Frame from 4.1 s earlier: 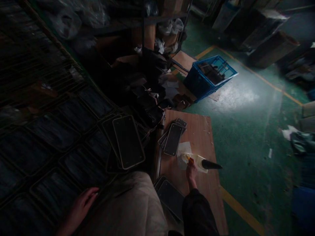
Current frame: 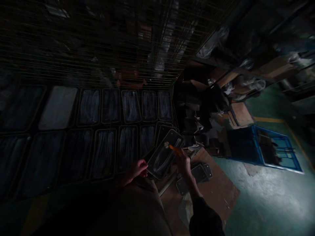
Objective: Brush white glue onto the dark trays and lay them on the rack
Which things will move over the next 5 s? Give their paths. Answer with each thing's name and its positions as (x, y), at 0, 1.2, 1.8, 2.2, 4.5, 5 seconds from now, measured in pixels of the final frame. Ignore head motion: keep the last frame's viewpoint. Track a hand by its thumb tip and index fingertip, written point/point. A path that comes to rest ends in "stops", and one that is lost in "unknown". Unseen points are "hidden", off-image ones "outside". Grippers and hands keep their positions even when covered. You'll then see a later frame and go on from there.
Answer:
orange-handled glue brush: (172, 148) (182, 142) (171, 172) (165, 178) hidden hidden
dark rectangular tray: (165, 153) (165, 153) (166, 152) (166, 153) (114, 107) (91, 106)
left hand: (150, 165)/(146, 166) (150, 164)/(146, 166) (151, 165)/(147, 166) (152, 167)/(148, 166) (91, 120)/(94, 115) unknown
right hand: (177, 153)/(174, 148) (185, 148)/(182, 143) (177, 177)/(173, 173) (170, 189)/(166, 186) unknown

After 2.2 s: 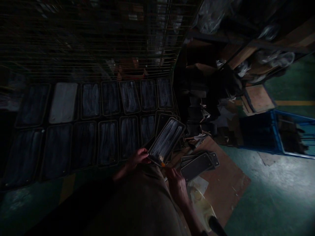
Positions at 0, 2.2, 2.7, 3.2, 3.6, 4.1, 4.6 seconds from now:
orange-handled glue brush: (164, 165) hidden hidden (175, 127) (174, 125) (175, 125) (174, 138)
dark rectangular tray: (167, 141) (111, 98) (90, 99) stops
dark rectangular tray: hidden (154, 128) (154, 128) (154, 128) (161, 136) stops
left hand: (151, 154)/(148, 154) (86, 110)/(90, 106) unknown

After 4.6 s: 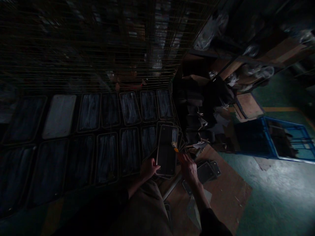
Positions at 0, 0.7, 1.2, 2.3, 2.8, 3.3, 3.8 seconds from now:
orange-handled glue brush: (177, 151) (168, 178) (171, 149) (165, 171) (177, 132) (169, 163) (172, 159)
left hand: (159, 166)/(155, 167) (157, 164)/(155, 165) (155, 167)/(156, 165) (154, 166)/(156, 156) stops
right hand: (183, 160)/(177, 153) (174, 186)/(168, 180) (176, 153)/(172, 149) (173, 173)/(169, 171) (181, 139)/(177, 134) (178, 166)/(171, 162) (178, 168)/(171, 163)

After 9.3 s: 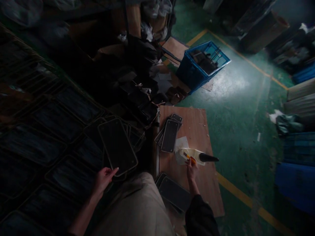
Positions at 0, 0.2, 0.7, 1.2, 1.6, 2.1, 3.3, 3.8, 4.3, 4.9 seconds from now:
orange-handled glue brush: hidden (188, 155) (186, 156) (187, 157) (189, 156) hidden (110, 126) (119, 160) (107, 147) (103, 151)
left hand: (119, 168)/(112, 173) (120, 168)/(112, 174) (121, 166)/(113, 173) (120, 167)/(113, 173) (121, 167)/(113, 172) (120, 166)/(113, 173) (112, 169)/(110, 172) (112, 169)/(110, 172) stops

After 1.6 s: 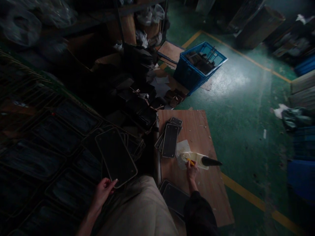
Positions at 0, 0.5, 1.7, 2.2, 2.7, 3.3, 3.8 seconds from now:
orange-handled glue brush: (191, 162) hidden (105, 137) (116, 172) (104, 160) (100, 164) (111, 158)
left hand: (119, 179)/(112, 185) (118, 178)/(111, 185) (111, 181)/(109, 184) (111, 181)/(109, 184) (109, 182)/(109, 184) stops

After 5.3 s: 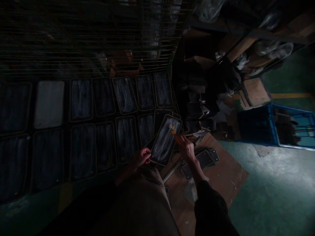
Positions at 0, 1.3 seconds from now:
orange-handled glue brush: (175, 134) (170, 152)
right hand: (181, 143)/(174, 136) (174, 158)/(172, 153)

